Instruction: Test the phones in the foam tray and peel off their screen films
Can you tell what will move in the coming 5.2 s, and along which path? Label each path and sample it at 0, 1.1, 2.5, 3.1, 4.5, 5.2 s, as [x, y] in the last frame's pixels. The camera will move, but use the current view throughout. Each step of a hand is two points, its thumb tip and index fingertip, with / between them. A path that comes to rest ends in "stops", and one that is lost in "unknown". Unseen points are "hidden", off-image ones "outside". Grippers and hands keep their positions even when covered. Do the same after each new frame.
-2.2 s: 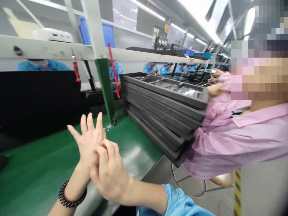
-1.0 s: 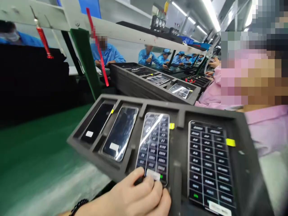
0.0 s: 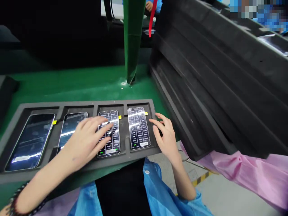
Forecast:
gray foam phone tray: [88, 137] [86, 131] stops
left hand: [106, 136]/[112, 126] [82, 127]/[94, 107] [105, 123]/[108, 112] [106, 125]/[112, 111] [93, 148]/[101, 129] [108, 148]/[113, 128]
right hand: [155, 126]/[149, 121] [144, 121]/[141, 106] [139, 116]/[136, 109] [146, 122]/[141, 119] [148, 132]/[143, 127] [148, 133]/[144, 129]

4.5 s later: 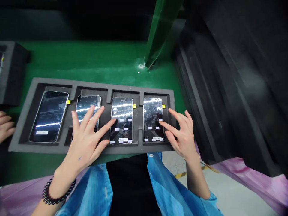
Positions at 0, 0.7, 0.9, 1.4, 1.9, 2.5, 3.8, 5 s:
left hand: [107, 135]/[117, 118] [122, 138]/[129, 120] [116, 145]/[126, 126] [118, 144]/[127, 129] [103, 158]/[115, 140] [114, 162]/[126, 141] [111, 130]/[121, 112] [126, 107]/[127, 101]
right hand: [166, 128]/[159, 122] [165, 130]/[160, 124] [161, 134]/[156, 129] [159, 141]/[151, 136] [151, 148]/[144, 143] [163, 147]/[153, 144] [159, 111]/[154, 105] [155, 104]/[151, 94]

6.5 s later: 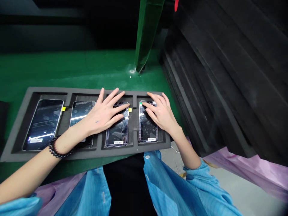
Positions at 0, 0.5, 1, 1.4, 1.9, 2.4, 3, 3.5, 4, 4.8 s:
left hand: [124, 114]/[130, 105] [120, 113]/[126, 104] [110, 113]/[115, 106] [105, 114]/[110, 105] [106, 114]/[111, 106] [108, 119]/[111, 109] [107, 131]/[112, 120] [106, 140]/[113, 130] [105, 151]/[110, 140] [103, 162]/[108, 147]
right hand: [146, 109]/[142, 104] [146, 109]/[142, 104] [152, 108]/[148, 104] [159, 108]/[155, 105] [160, 108]/[155, 105] [158, 111]/[154, 109] [158, 120]/[154, 118] [159, 128]/[154, 127] [160, 138]/[155, 138] [161, 143]/[156, 146]

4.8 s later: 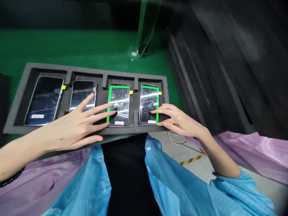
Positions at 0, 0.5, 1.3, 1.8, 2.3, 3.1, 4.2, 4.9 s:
left hand: [105, 137]/[110, 126] [98, 139]/[110, 129] [98, 134]/[114, 127] [106, 137]/[125, 125] [117, 137]/[132, 125] [115, 139]/[129, 125] [136, 139]/[134, 120] [133, 125]/[133, 110]
right hand: [163, 123]/[157, 128] [164, 125]/[157, 126] [166, 131]/[154, 125] [158, 133]/[148, 124] [151, 133]/[143, 123] [162, 130]/[156, 125] [137, 138]/[137, 123] [138, 125]/[138, 112]

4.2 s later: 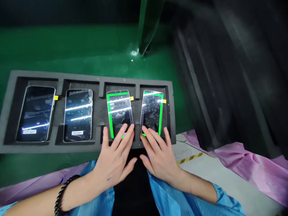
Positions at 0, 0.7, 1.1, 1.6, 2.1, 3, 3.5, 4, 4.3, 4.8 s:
smartphone with yellow film tab: [120, 115] [121, 114] [121, 115] [120, 115] [121, 116] [121, 115] [121, 113] [119, 112] [122, 113] [116, 108]
left hand: [138, 156]/[135, 132] [135, 140]/[134, 121] [132, 130]/[133, 112] [130, 117]/[131, 102] [130, 107]/[130, 94] [75, 123]/[70, 94] [65, 129]/[54, 110] [63, 131]/[55, 111] [65, 131]/[55, 111] [67, 128]/[55, 111]
right hand: [139, 153]/[139, 135] [140, 140]/[140, 122] [140, 130]/[141, 114] [141, 114]/[142, 103] [142, 103]/[144, 92] [146, 112]/[143, 108] [119, 152]/[117, 141] [120, 144]/[116, 138] [133, 133]/[117, 116] [119, 135]/[113, 129]

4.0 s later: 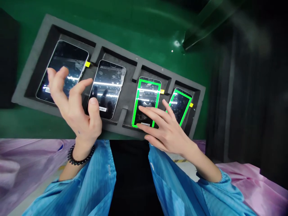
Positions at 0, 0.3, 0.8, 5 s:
right hand: [146, 135]/[139, 127] [154, 127]/[147, 106] [147, 126]/[140, 118] [187, 116]/[178, 111]

